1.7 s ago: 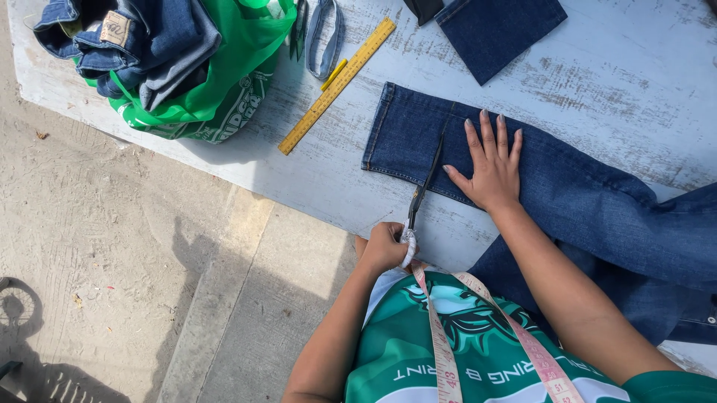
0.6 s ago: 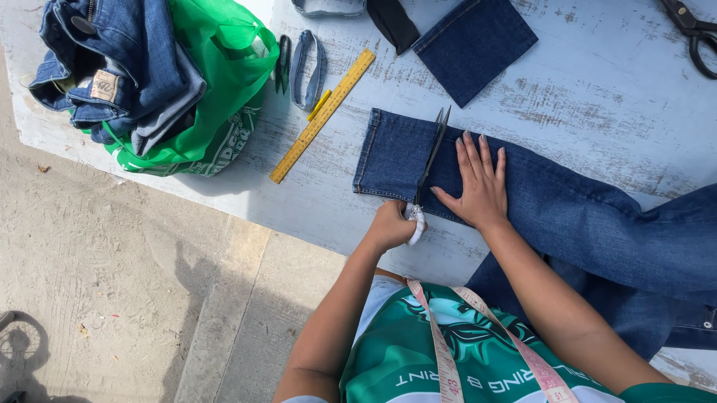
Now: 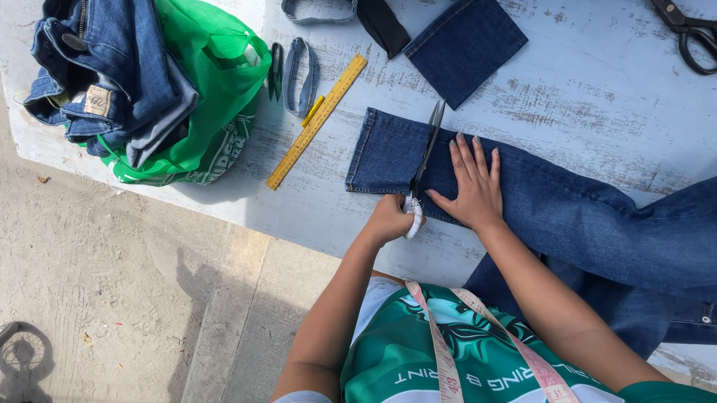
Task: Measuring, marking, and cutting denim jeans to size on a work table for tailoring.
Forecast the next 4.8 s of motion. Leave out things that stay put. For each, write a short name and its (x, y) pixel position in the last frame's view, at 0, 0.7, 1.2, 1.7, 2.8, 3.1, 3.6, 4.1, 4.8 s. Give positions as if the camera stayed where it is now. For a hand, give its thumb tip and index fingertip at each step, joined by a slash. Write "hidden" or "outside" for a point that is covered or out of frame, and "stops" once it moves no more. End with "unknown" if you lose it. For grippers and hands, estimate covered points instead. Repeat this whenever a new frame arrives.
scissors with white wrapped handles: (417, 180) (335, 214) (319, 189) stops
dark denim leg offcut: (388, 153) (388, 153) (413, 71) (435, 49) (430, 60) (430, 60) (430, 60) (430, 60) (439, 88)
dark denim leg offcut: (465, 49) (465, 49) (465, 49) (465, 49) (465, 49) (465, 49) (465, 49) (465, 49) (457, 86)
light denim hem loop: (300, 77) (300, 77) (300, 77) (306, 14) outside outside hidden hidden hidden
light denim hem loop: (319, 9) (319, 9) (319, 9) outside outside outside hidden hidden hidden
left hand: (418, 219)/(414, 216) (351, 256)/(344, 255) (314, 146)/(288, 127) (308, 46)/(315, 36) outside unknown
right hand: (427, 191)/(449, 142) (426, 158)/(446, 124) (442, 74)/(454, 74) (475, 41)/(548, 11) outside outside outside outside (478, 72)/(482, 73)

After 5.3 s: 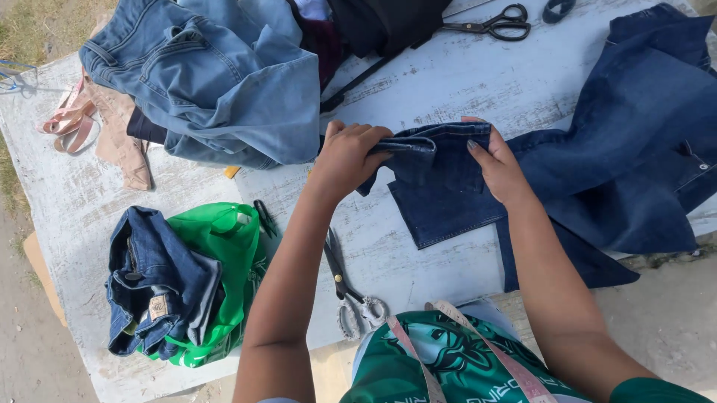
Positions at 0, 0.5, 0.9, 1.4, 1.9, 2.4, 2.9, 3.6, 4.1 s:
dark blue jeans: (616, 162) (616, 162) (618, 170) (564, 164) (509, 158) (500, 164) (500, 164) (498, 162) (505, 164)
dark denim leg offcut: (431, 157) (642, 215) outside outside (656, 204) (626, 210) (636, 221) (657, 165) (661, 176)
dark denim leg offcut: (454, 159) (646, 223) outside outside (645, 198) (629, 207) (639, 221) (661, 165) (665, 176)
left hand: (390, 157)/(389, 137) (627, 179)/(617, 162) (579, 150)/(580, 125) (537, 250)/(492, 222) (388, 246)/(384, 228) (578, 196)/(568, 191) (603, 224)/(605, 204) (587, 184)/(593, 187) (614, 204)/(616, 203)
right hand: (469, 144)/(466, 119) (665, 198)/(629, 178) outside outside (674, 205)/(672, 192) (645, 222)/(656, 221) (643, 215)/(637, 220) (640, 165)/(664, 153) (626, 194)/(625, 178)

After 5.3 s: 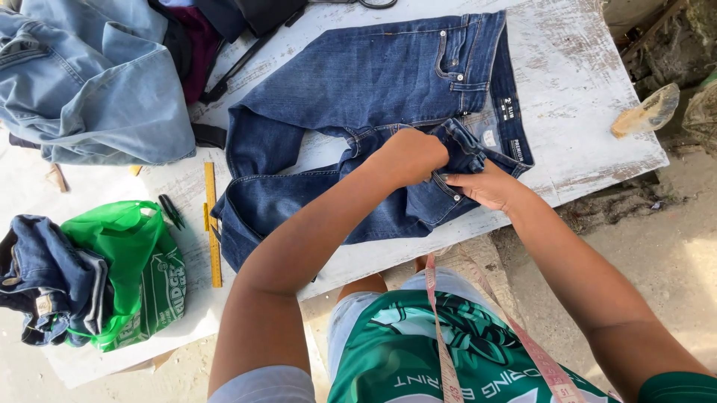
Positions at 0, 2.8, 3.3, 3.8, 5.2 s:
dark blue jeans: (364, 134) (116, 58) (6, 92) stops
blue jeans with tan label: (54, 280) (54, 280) (54, 280) (73, 303) outside
left hand: (424, 167)/(425, 166) (96, 78)/(93, 61) outside (43, 261)/(12, 257) outside
right hand: (442, 181)/(436, 157) (182, 167)/(165, 163) (176, 187)/(161, 173) (182, 225)/(169, 203) (304, 181)/(298, 165)

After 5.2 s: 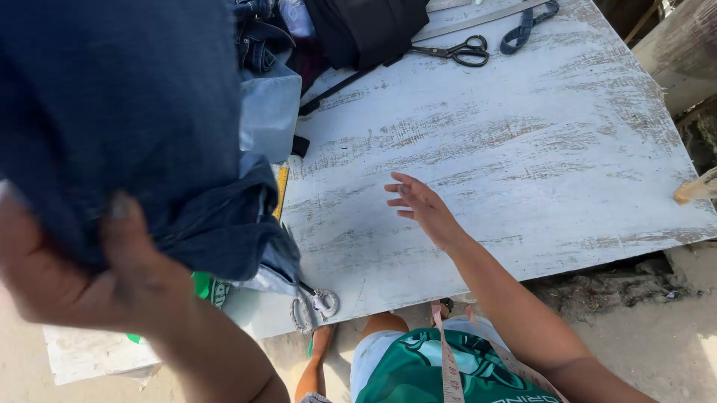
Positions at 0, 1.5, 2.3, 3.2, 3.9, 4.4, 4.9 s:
scissors with white wrapped handles: (300, 285) (242, 248) (227, 250) stops
blue jeans with tan label: (146, 146) (415, 191) (415, 191) (410, 212) (383, 211) (429, 201) (384, 236)
left hand: (193, 176)/(117, 152) (285, 249)/(263, 245) (314, 241)/(306, 225) (318, 250)/(319, 236) (346, 216)/(339, 217) (386, 234)/(359, 233) (297, 214)/(273, 200)
right hand: (408, 185)/(395, 173) (473, 215)/(471, 235) (436, 274)/(438, 287) (374, 256)/(382, 245) (411, 265)/(410, 219) (471, 188)/(478, 193) (360, 231)/(364, 226)

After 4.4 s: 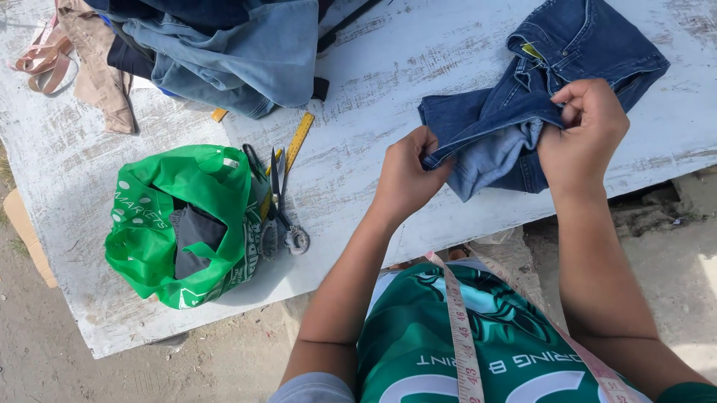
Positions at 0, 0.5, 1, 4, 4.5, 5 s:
blue jeans with tan label: (543, 95) (534, 115) (525, 99) (516, 89) (530, 84) (517, 150)
left hand: (449, 162)/(422, 160) (355, 143)/(330, 126) (320, 191)/(310, 193) unknown
right hand: (545, 100)/(557, 102) (425, 158)/(430, 151) (512, 143)/(515, 127) (547, 81)/(526, 84) unknown

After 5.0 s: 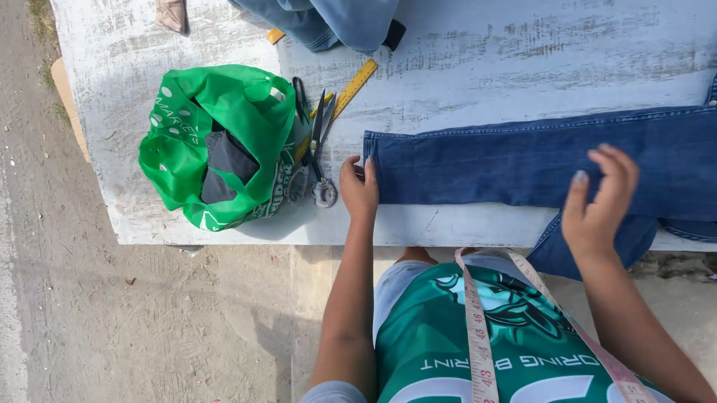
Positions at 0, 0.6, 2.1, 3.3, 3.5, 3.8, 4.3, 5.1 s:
blue jeans with tan label: (594, 168) (548, 171) stops
yellow marking pen: (320, 106) (320, 106) (311, 100) (377, 164) (377, 164) (352, 164) (346, 166) (412, 163)
pink measuring tape: (571, 325) (571, 325) (430, 290) (406, 287) (403, 286) (399, 283) (382, 277) (405, 277)
left hand: (368, 160)/(360, 157) (378, 132)/(368, 137) (320, 117)/(325, 111) (384, 167)/(385, 168) (385, 169)/(385, 168) (362, 175)/(365, 172) (353, 173)/(355, 170) (408, 162)/(411, 160)
right hand: (581, 177)/(591, 162) (413, 172)/(418, 137) (410, 197)/(421, 196) (403, 203)/(408, 190) (400, 202)/(407, 185) (395, 195)/(404, 176) stops

